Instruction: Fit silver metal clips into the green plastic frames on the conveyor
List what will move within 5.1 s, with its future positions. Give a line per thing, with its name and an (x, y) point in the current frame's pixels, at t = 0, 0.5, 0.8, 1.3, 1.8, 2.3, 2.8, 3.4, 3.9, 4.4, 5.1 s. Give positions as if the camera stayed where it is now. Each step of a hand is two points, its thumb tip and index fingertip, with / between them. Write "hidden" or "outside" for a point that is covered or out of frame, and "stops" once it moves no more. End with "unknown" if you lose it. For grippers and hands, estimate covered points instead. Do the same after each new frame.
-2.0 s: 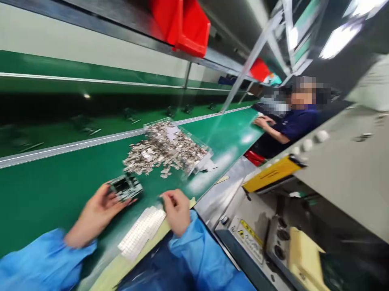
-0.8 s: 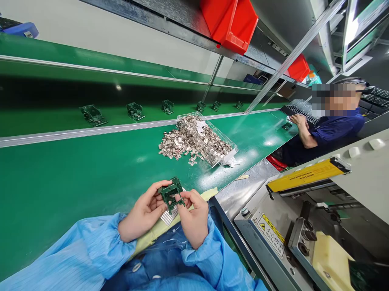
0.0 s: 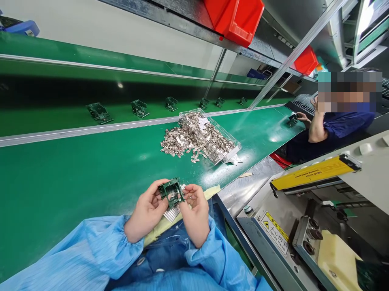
green plastic frame: (172, 192) (173, 197) (173, 207) (179, 214) (194, 200) (190, 205) (193, 201) (193, 193) (190, 191) (186, 182) (187, 189)
left hand: (173, 196)/(169, 183) (172, 202)/(171, 187) (173, 210)/(173, 194) (177, 212)/(178, 198) (196, 203)/(194, 190) (191, 207)/(189, 194) (188, 206)/(190, 191) (194, 196)/(193, 184) (190, 192)/(188, 181) (187, 186)/(183, 175) (186, 193)/(184, 180)
right hand: (181, 198)/(184, 190) (175, 203)/(185, 200) (173, 210)/(188, 210) (188, 216)/(194, 215) (190, 223)/(186, 221) (184, 221)/(182, 230) (185, 223)/(181, 231) (195, 214)/(193, 222) (202, 211)/(197, 208) (201, 194)/(198, 194) (190, 191)/(188, 193)

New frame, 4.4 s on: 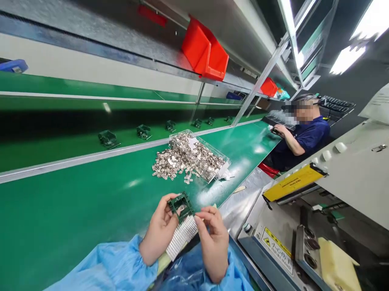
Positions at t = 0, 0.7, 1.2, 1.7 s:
green plastic frame: (181, 207) (183, 215) (182, 213) outside
left hand: (182, 211)/(177, 199) (181, 220)/(179, 206) (181, 219)/(177, 204) (273, 276)/(267, 242)
right hand: (198, 219)/(195, 219) (185, 216)/(184, 219) (194, 235)/(202, 206) outside

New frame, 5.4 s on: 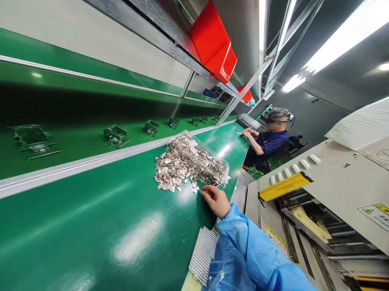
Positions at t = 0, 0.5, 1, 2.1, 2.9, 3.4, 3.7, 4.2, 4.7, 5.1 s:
green plastic frame: hidden hidden (77, 262) (218, 252) (219, 263) (205, 239) (219, 244) (216, 245) stops
silver metal clip: hidden (189, 181) (198, 183) (224, 256) hidden hidden hidden hidden hidden hidden
right hand: (203, 192)/(201, 190) (191, 182)/(193, 181) (198, 183)/(198, 185) (223, 256)/(224, 260) (226, 264)/(230, 259) (233, 260)/(222, 264) (225, 267)/(209, 269) (218, 262)/(209, 278) (202, 267)/(201, 281) (212, 261)/(211, 269)

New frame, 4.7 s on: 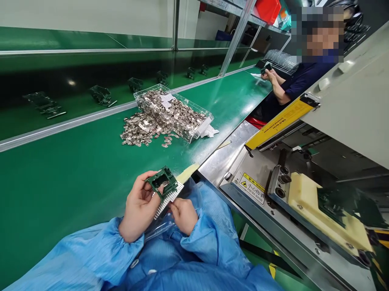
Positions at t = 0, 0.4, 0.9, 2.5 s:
green plastic frame: (163, 183) (158, 183) (162, 187) outside
left hand: (165, 186)/(158, 174) (162, 187)/(152, 174) (160, 191)/(156, 175) (265, 223)/(268, 187)
right hand: (171, 204)/(168, 213) (179, 201)/(178, 206) (164, 188)/(164, 189) unknown

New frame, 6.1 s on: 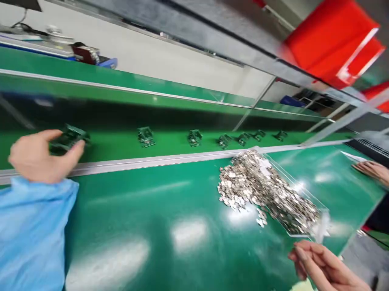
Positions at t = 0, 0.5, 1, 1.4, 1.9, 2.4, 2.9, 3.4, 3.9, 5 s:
green plastic frame: (69, 141) (206, 247) (225, 259) outside outside outside outside outside outside outside
left hand: (86, 144)/(60, 131) (208, 265)/(199, 232) (229, 288)/(232, 236) outside outside outside outside outside outside outside

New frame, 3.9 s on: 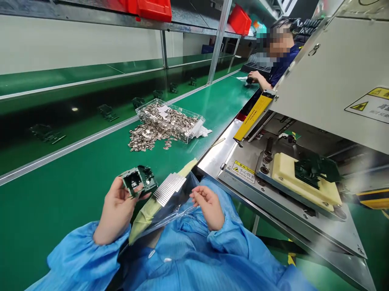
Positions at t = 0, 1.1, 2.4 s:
green plastic frame: (139, 181) (171, 166) (177, 176)
left hand: (146, 185)/(138, 177) (174, 168)/(167, 161) (173, 178)/(172, 167)
right hand: (190, 191)/(191, 193) (182, 201)/(185, 204) (186, 177)/(187, 170)

